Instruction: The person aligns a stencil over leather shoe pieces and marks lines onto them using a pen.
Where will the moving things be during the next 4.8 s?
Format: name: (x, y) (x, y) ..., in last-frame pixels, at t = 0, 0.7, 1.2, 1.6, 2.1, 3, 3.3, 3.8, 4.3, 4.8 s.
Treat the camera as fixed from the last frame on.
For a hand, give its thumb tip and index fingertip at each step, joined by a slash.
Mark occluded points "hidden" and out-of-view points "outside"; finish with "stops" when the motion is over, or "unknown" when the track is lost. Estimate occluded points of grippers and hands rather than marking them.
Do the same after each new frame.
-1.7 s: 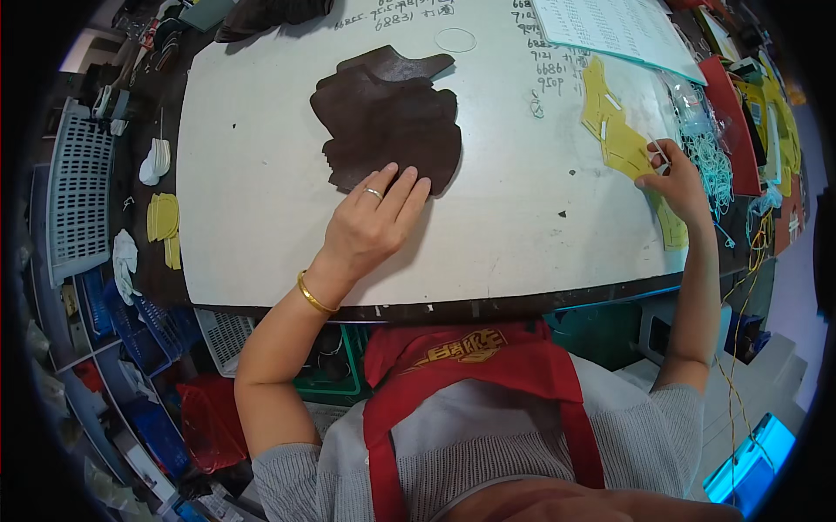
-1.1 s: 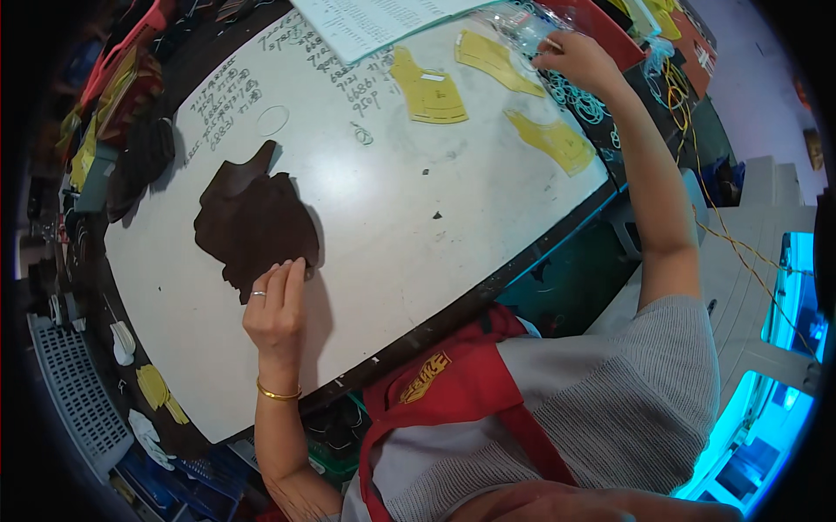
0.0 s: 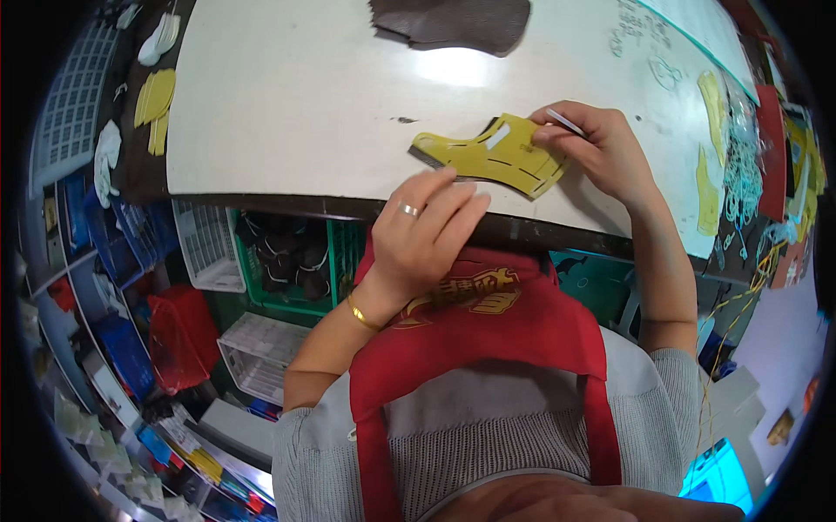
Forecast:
yellow slotted stencil: (499, 153) (491, 151) (501, 152) (457, 154) (457, 158) (496, 150) (504, 145) (653, 90) (546, 94) (479, 153)
white marking pen: (564, 123) (548, 129) (555, 130) (503, 112) (513, 132) (580, 192) (565, 105) (710, 118) (659, 109) (551, 142)
brown leather shoe piece: (473, 176) hidden hidden hidden hidden hidden hidden (622, 94) stops
brown leather shoe piece: hidden hidden hidden hidden hidden hidden hidden (462, 49) (496, 144) hidden
left hand: (469, 217)/(482, 207) (459, 197)/(468, 176) (482, 207)/(508, 178) (505, 216)/(516, 181) (517, 220)/(514, 189) (503, 216)/(514, 176) (496, 198)/(503, 175) (491, 154)/(495, 141) (486, 207)/(488, 164) (495, 237)/(478, 176)
right hand: (543, 136)/(534, 128) (533, 138)/(530, 120) (543, 140)/(548, 122) (462, 121)/(466, 135) (481, 135)/(499, 126) (539, 165)/(561, 173) (563, 102)/(559, 105) (690, 98)/(675, 93) (607, 90)/(598, 81) (525, 138)/(527, 123)

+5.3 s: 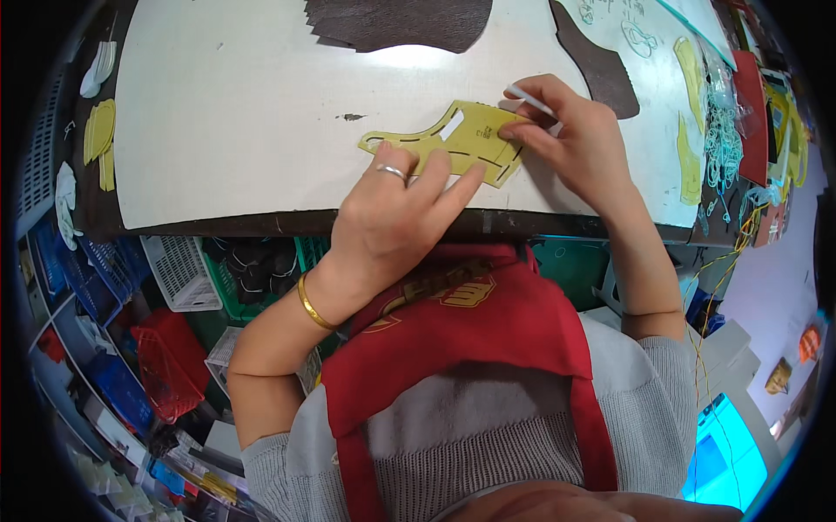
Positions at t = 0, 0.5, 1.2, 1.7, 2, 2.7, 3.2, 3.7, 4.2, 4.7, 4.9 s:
yellow slotted stencil: (455, 141) (427, 143) (448, 139) (458, 140) (460, 137) (526, 97) (460, 133) (455, 133) (434, 134) (457, 132) (460, 133)
white marking pen: (530, 100) (445, 95) (514, 146) (585, 133) (551, 77) (632, 101) (525, 104) (543, 105) (451, 83) (489, 38) (495, 37)
brown leather shoe piece: hidden hidden hidden hidden (425, 22) (460, 135) hidden hidden hidden hidden hidden
left hand: (435, 199)/(463, 167) (470, 211)/(467, 171) (465, 210)/(468, 171) (463, 205)/(481, 162) (463, 192)/(477, 160) (452, 200)/(458, 152) (449, 203)/(441, 157) (443, 189)/(469, 155) (463, 197)/(471, 161) stops
right hand: (504, 130)/(516, 94) (396, 115)/(408, 120) (468, 152)/(489, 141) (539, 121)/(551, 130) (550, 85)/(534, 87) (596, 84)/(582, 76) (501, 104)/(503, 89) (522, 106)/(530, 81) (410, 92)/(414, 101) (448, 32)/(448, 60) (452, 33)/(448, 56)

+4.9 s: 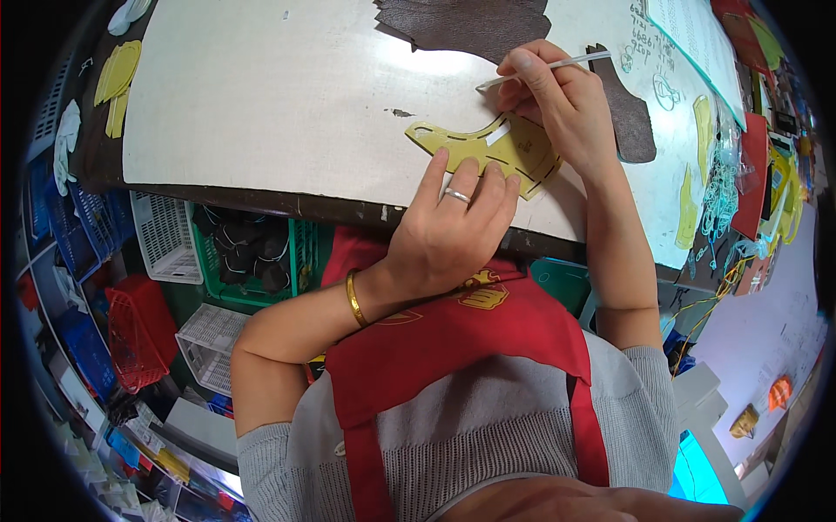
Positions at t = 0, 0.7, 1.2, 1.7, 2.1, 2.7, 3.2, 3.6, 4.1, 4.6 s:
yellow slotted stencil: (494, 150) (494, 150) (494, 150) (494, 152) (474, 146) (485, 149) (494, 149) (496, 147) (641, 109) (487, 145)
white marking pen: (546, 68) (559, 77) (585, 149) (570, 154) (511, 108) (573, 152) (612, 163) (598, 107) (706, 146) (547, 126)
brown leather shoe piece: hidden hidden hidden hidden hidden hidden hidden (485, 34) (497, 104) hidden
left hand: (492, 213)/(505, 178) (490, 217)/(504, 179) (489, 211)/(503, 180) (488, 213)/(502, 182) (490, 218)/(512, 186) (493, 215)/(509, 186) (490, 209)/(516, 180) (485, 196)/(502, 173) (471, 173)/(489, 128) (481, 228)/(477, 167)
right hand: (510, 56)/(497, 75) (537, 58)/(521, 77) (567, 148)/(567, 142) (549, 146)/(560, 142) (466, 99)/(468, 110) (507, 142)/(528, 139) (583, 138)/(585, 154) (581, 118)/(572, 111) (675, 121)/(663, 112) (521, 119)/(523, 115)

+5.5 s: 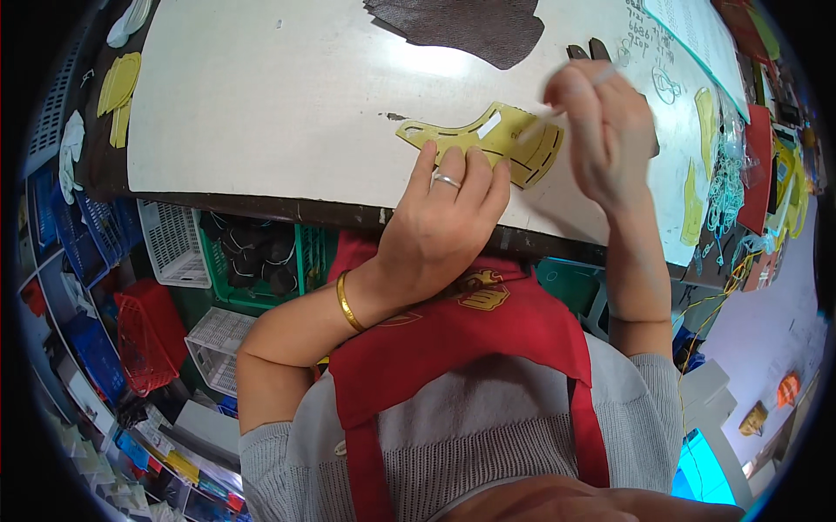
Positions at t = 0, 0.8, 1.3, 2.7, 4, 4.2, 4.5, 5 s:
yellow slotted stencil: (489, 142) (475, 144) (488, 144) (499, 138) (458, 143) (429, 139) (480, 143) (484, 146)
white marking pen: (575, 94) (546, 152) (556, 178) (575, 125) (495, 105) (467, 112) (586, 128) (621, 163)
brown leather shoe piece: hidden hidden (478, 37) (449, 142) hidden hidden hidden hidden
left hand: (480, 203)/(495, 165) (486, 208)/(499, 164) (485, 206)/(495, 173) (483, 226)/(495, 171) (474, 208)/(482, 169) (483, 209)/(485, 173) (474, 205)/(484, 168) (479, 199)/(501, 164)
right hand: (546, 82)/(545, 84) (512, 152)/(534, 146) (529, 166)/(547, 163) (541, 117)/(539, 110) (449, 105)/(454, 113) (419, 117)/(438, 109) (513, 119)/(525, 117) (573, 149)/(578, 153)

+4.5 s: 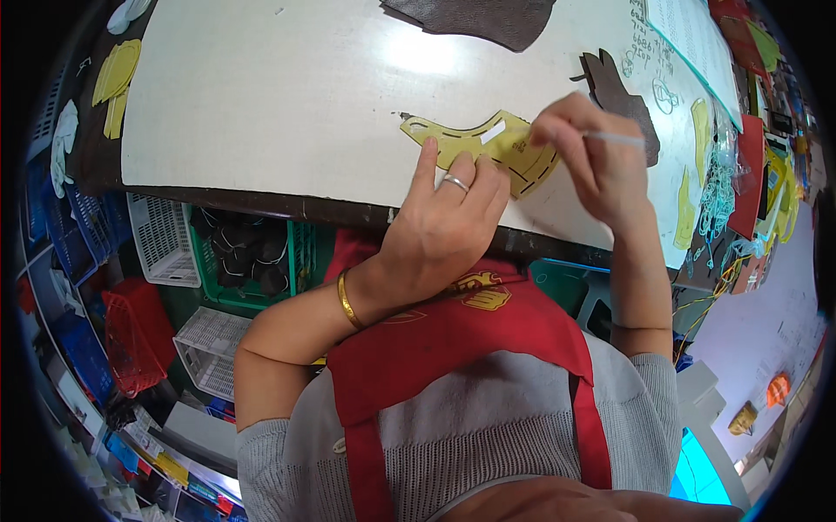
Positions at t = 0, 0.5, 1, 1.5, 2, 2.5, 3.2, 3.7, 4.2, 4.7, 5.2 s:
yellow slotted stencil: (489, 146) (493, 149) (492, 145) (664, 117) (495, 148) (499, 147) (449, 142) (490, 143) (499, 144) (579, 116) (512, 144)
white marking pen: (594, 136) (623, 170) (579, 91) (718, 161) (559, 138) (573, 141) (489, 106) (558, 165) (586, 207) (651, 133) (590, 128)
brown leather shoe piece: hidden hidden (487, 20) (511, 84) hidden hidden hidden hidden hidden (560, 143) (631, 109)
brown leather shoe piece: hidden hidden hidden (483, 26) (483, 26) (483, 26) (483, 26) (483, 26) (483, 26) (483, 26) (496, 167)
left hand: (481, 208)/(491, 171) (486, 202)/(508, 168) (484, 187)/(512, 161) (479, 141)/(489, 111) (477, 226)/(481, 168) (475, 188)/(500, 162) (490, 209)/(494, 175) (489, 201)/(496, 166) (496, 201)/(521, 168) (501, 128)/(519, 95) (483, 223)/(494, 167)
right hand: (526, 125)/(535, 123) (579, 155)/(583, 160) (568, 112)/(564, 104) (694, 138)/(684, 127) (536, 131)/(533, 120) (548, 137)/(554, 131) (439, 123)/(453, 116) (521, 157)/(538, 154) (549, 173)/(559, 184) (623, 123)/(614, 116) (555, 119)/(548, 112)

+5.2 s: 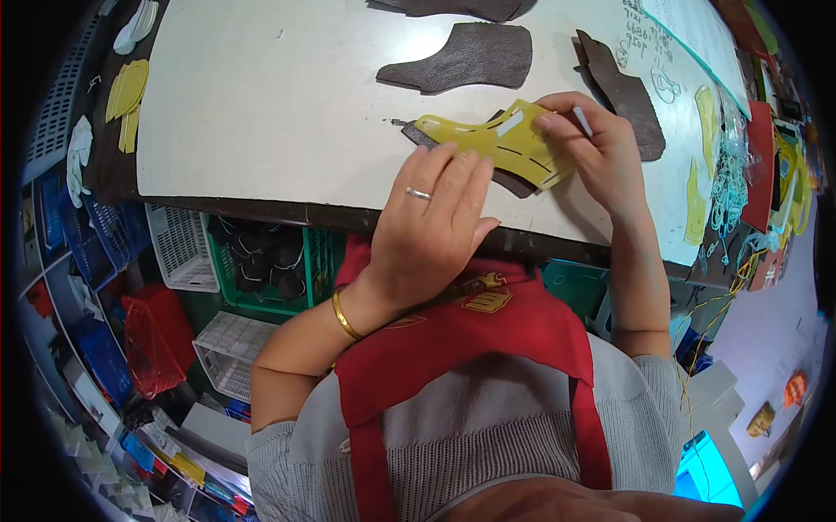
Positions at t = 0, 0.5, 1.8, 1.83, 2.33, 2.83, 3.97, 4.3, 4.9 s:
yellow slotted stencil: (504, 144) (487, 149) (472, 149) (473, 149) (484, 152) (489, 150) (643, 104) (494, 169) (490, 174)
white marking pen: (583, 121) (545, 136) (506, 99) (500, 99) (560, 121) (623, 169) (711, 162) (568, 148) (571, 158)
brown leather shoe piece: (486, 167) hidden hidden hidden hidden hidden (624, 107) stops
brown leather shoe piece: (470, 61) (470, 61) (470, 61) (470, 61) (470, 61) (470, 61) (495, 165) (489, 195) hidden
left hand: (479, 224)/(484, 167) (465, 207)/(469, 160) (485, 215)/(491, 184) (486, 215)/(491, 183) (483, 209)/(487, 175) (479, 206)/(493, 169) (472, 199)/(479, 166) (476, 244)/(475, 189) (457, 209)/(480, 183)
right hand: (545, 114)/(539, 108) (528, 133)/(535, 114) (448, 117)/(469, 112) (450, 113)/(468, 111) (504, 119)/(511, 115) (561, 161)/(574, 167) (680, 123)/(668, 113) (533, 147)/(529, 138) (543, 162)/(550, 154)

